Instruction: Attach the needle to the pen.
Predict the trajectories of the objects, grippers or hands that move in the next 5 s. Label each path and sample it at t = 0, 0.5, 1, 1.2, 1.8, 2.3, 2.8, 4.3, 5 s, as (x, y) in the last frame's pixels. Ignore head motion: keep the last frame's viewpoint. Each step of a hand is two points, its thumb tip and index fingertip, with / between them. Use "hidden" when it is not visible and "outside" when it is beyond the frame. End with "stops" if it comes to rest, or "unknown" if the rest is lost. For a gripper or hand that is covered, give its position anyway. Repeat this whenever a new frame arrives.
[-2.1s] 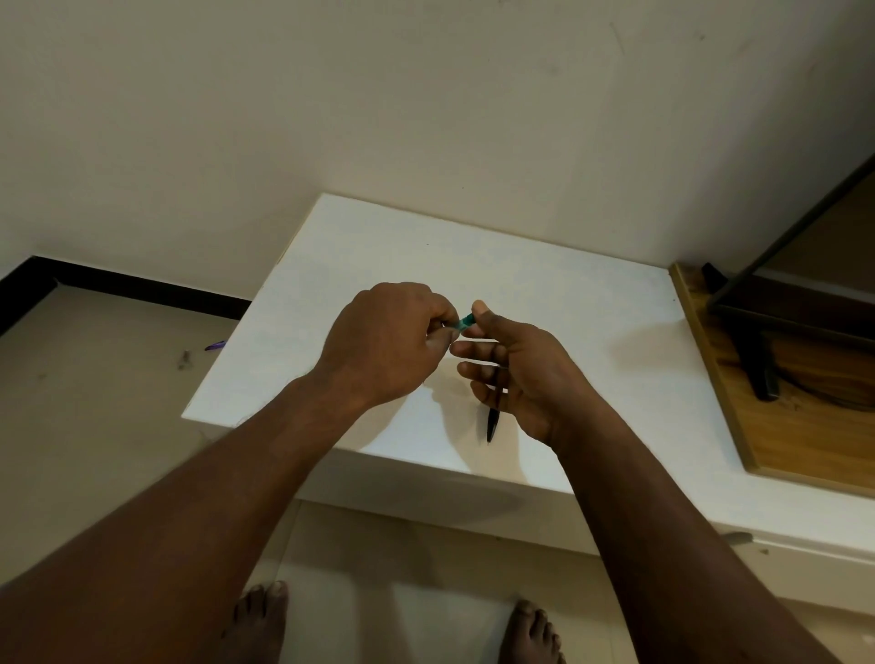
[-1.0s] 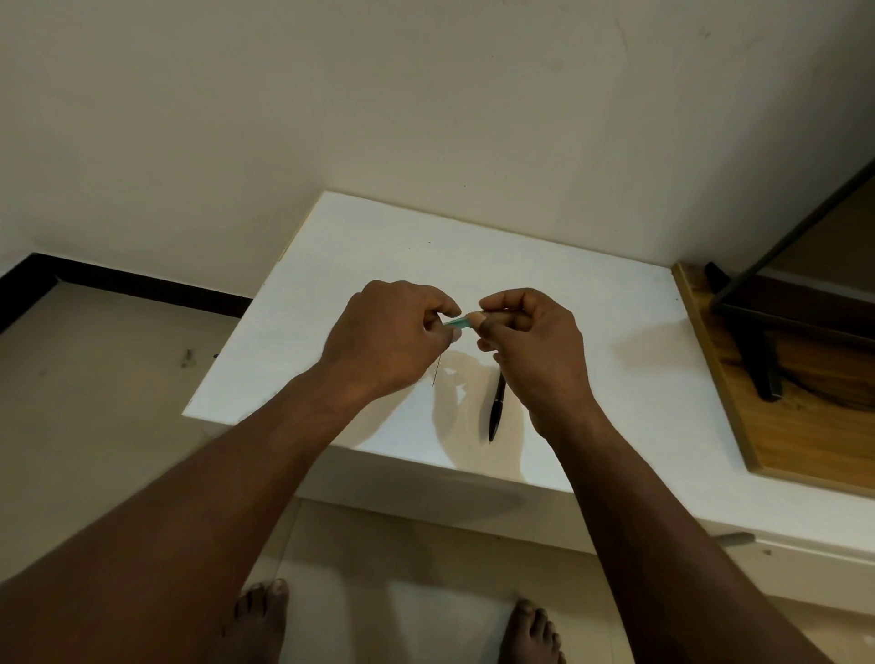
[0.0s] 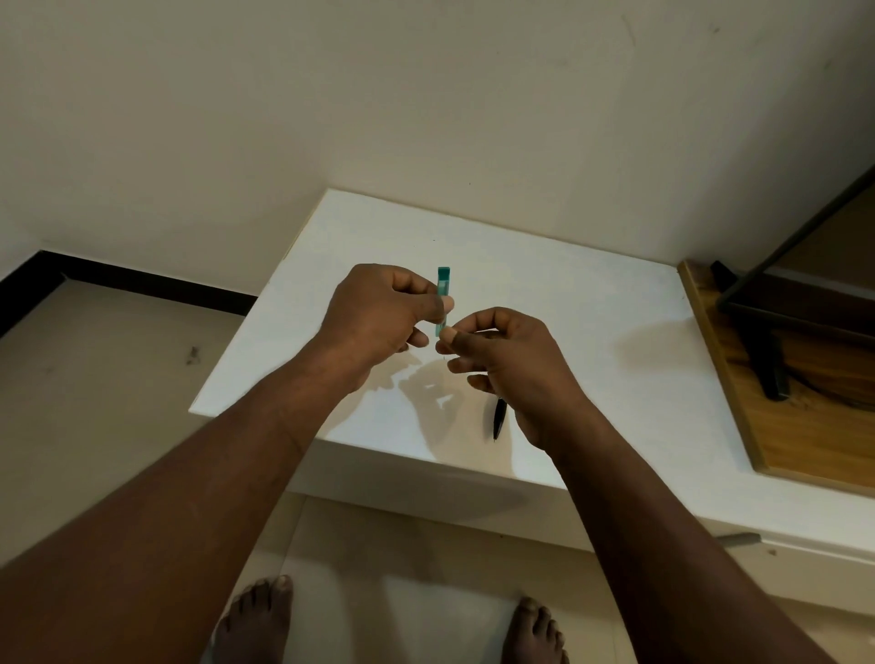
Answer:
teal translucent lead case: (442, 301) (424, 295) (438, 354) (439, 362) (445, 359) (437, 347) (431, 350) (439, 335) (439, 335)
thin needle-like pencil lead: (454, 351) (453, 335) (482, 323) (482, 323) (483, 322) (482, 322) (482, 321) (555, 294) (559, 296)
black mechanical pencil: (500, 409) (500, 409) (500, 409) (500, 409) (500, 409) (500, 409) (500, 409) (500, 409) (513, 387)
left hand: (448, 300)/(440, 301) (429, 287)/(420, 293) (446, 348)/(429, 351) (445, 351)/(431, 350) (454, 362)/(430, 348) (437, 350)/(416, 352) (436, 360)/(426, 326) (522, 366)/(505, 331) (511, 383)/(499, 355)
right hand: (446, 331)/(454, 336) (454, 343)/(462, 332) (480, 329)/(490, 317) (482, 327)/(492, 315) (481, 327)/(493, 316) (480, 328)/(493, 316) (481, 325)/(493, 315) (554, 304)/(555, 282) (555, 310)/(554, 301)

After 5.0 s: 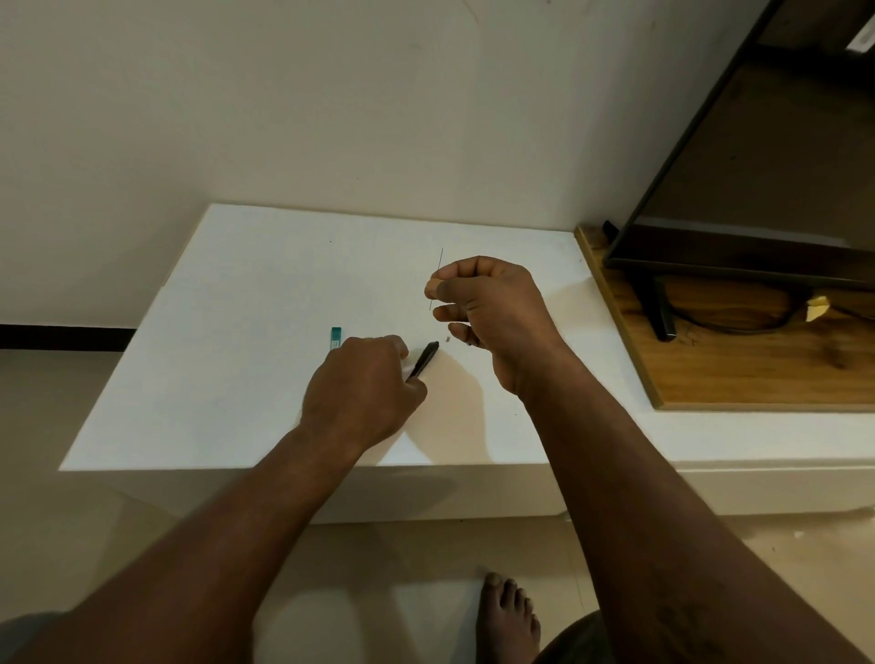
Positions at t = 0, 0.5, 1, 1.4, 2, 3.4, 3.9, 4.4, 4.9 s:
thin needle-like pencil lead: (437, 278) (429, 285) (423, 288) (424, 277) (416, 270) hidden hidden hidden hidden
black mechanical pencil: (413, 375) (398, 377) (382, 347) (382, 334) (377, 314) (379, 312) (375, 321) (378, 315) (390, 309)
left hand: (418, 371)/(405, 346) (401, 382)/(391, 354) (388, 344)/(392, 336) (393, 312)/(394, 314) (388, 316)/(391, 298) (389, 312)/(391, 295) (387, 307)/(391, 289) (392, 302)/(374, 285) (394, 308)/(387, 302)
right hand: (437, 293)/(434, 284) (427, 296)/(432, 287) (420, 299)/(420, 290) (427, 270)/(422, 269) (431, 257)/(434, 245) (423, 255)/(411, 253) (443, 238)/(429, 251) (391, 275)/(387, 271) (395, 272)/(393, 259)

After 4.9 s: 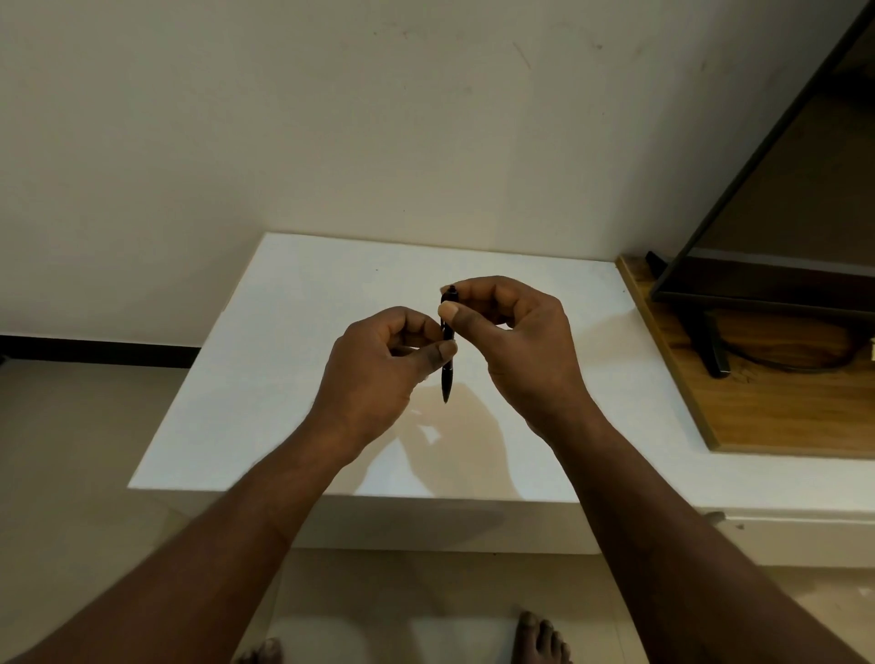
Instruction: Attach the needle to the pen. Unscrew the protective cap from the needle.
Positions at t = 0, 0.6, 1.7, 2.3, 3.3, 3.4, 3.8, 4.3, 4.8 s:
tiny gray eraser plug: (494, 370) (494, 370) (494, 370) (489, 366) (463, 291) (466, 293) (471, 295) stops
left hand: (448, 341)/(441, 335) (449, 341)/(450, 331) (443, 340)/(443, 345) (450, 348)/(445, 356) (433, 337)/(431, 335) stops
right hand: (452, 307)/(450, 294) (456, 303)/(457, 292) (508, 305)/(506, 312) (496, 365)/(492, 363) (483, 293)/(483, 290) (484, 288)/(480, 288) (484, 291)/(476, 291) stops

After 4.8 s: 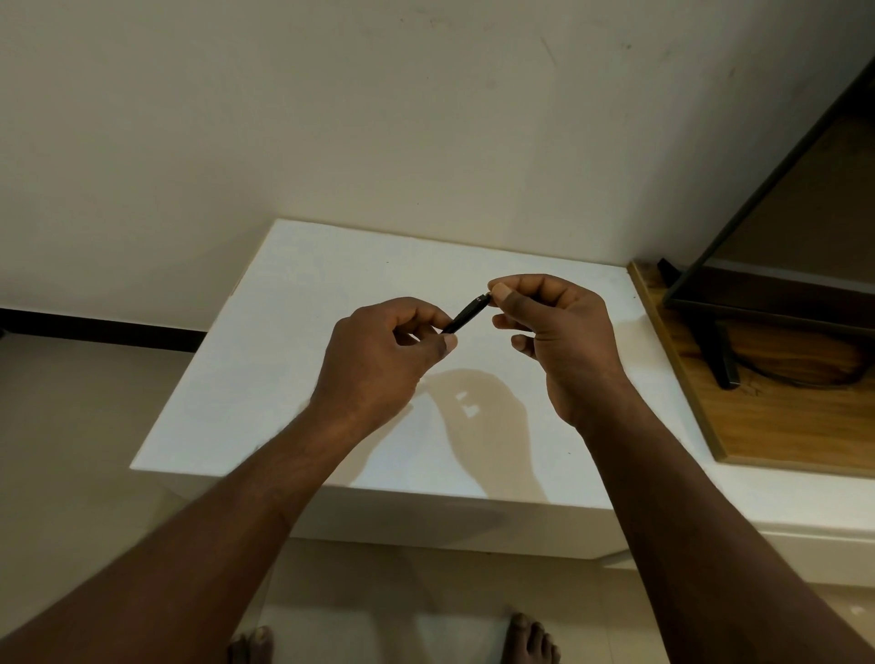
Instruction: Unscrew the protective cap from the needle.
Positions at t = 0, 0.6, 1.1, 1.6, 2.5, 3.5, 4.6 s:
tiny gray eraser plug: (491, 294) (491, 298) hidden hidden hidden hidden (496, 317)
right hand: (499, 290)/(494, 291) (497, 294)/(493, 297) (496, 304)/(491, 306) (488, 307)/(496, 319) (492, 300)/(497, 314) (494, 299)/(503, 324) (505, 299)/(500, 327)

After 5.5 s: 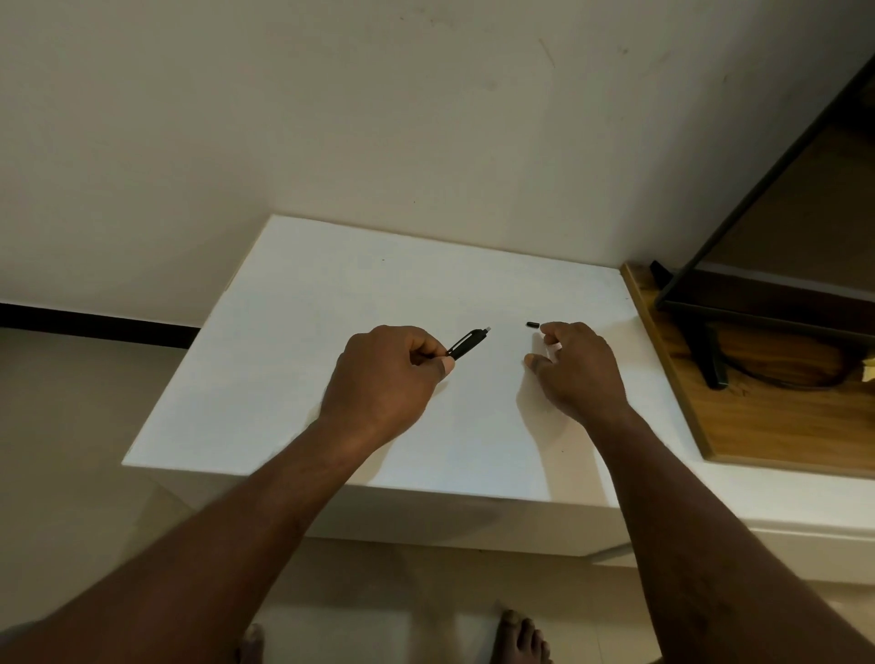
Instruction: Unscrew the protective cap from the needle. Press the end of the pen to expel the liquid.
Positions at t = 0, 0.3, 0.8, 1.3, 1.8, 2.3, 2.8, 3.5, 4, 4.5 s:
black mechanical pencil: (450, 355) (451, 354) (447, 348) (439, 339) (440, 337) (436, 333) (440, 334) stops
tiny gray eraser plug: (488, 329) (490, 327) (487, 321) (475, 312) hidden hidden hidden hidden hidden hidden
small black end cap: (533, 324) (531, 324) (516, 349) (481, 304) (480, 305) (476, 307) (478, 304) (481, 300) (481, 302) (483, 311)
left hand: (444, 356)/(445, 362) (445, 355)/(445, 361) (441, 349)/(441, 352) (433, 340)/(432, 344) (437, 339)/(432, 343) (430, 336)/(427, 338) (435, 336)/(431, 339) (435, 332)/(432, 331) (437, 330)/(437, 327) (436, 330)/(437, 326)
right hand: (530, 355)/(543, 328) (531, 351)/(540, 314) (532, 351)/(520, 345) (498, 311)/(476, 291) (492, 293)/(485, 291) (489, 296)/(483, 296) (483, 297)/(480, 303) (489, 283)/(485, 301) (491, 292)/(487, 301) (488, 296)/(493, 312)

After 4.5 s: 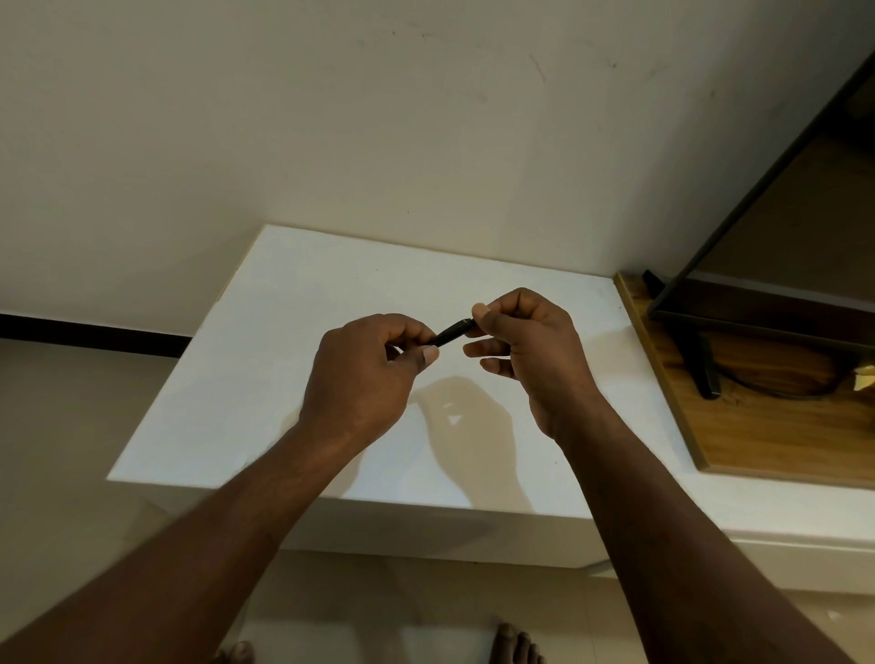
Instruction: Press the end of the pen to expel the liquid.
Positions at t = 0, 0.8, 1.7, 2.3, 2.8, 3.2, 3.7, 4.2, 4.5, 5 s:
black mechanical pencil: (435, 342) (435, 342) (437, 340) (437, 342) (441, 346) (441, 338) (514, 341) (531, 346) stops
small black end cap: (474, 323) (475, 322) (479, 313) (473, 313) (475, 305) (476, 298) (546, 272) (577, 291) stops
left hand: (428, 342)/(429, 338) (428, 343)/(431, 343) (431, 340)/(430, 339) (434, 343)/(431, 343) (438, 346)/(437, 346) (439, 339)/(436, 341) (472, 364)/(475, 389) (473, 424)/(482, 421) stops
right hand: (479, 308)/(485, 324) (481, 311)/(481, 326) (484, 301)/(475, 311) (477, 307)/(466, 311) (466, 304)/(484, 327) (452, 308)/(441, 321) (558, 266)/(508, 294) (572, 281)/(556, 326) stops

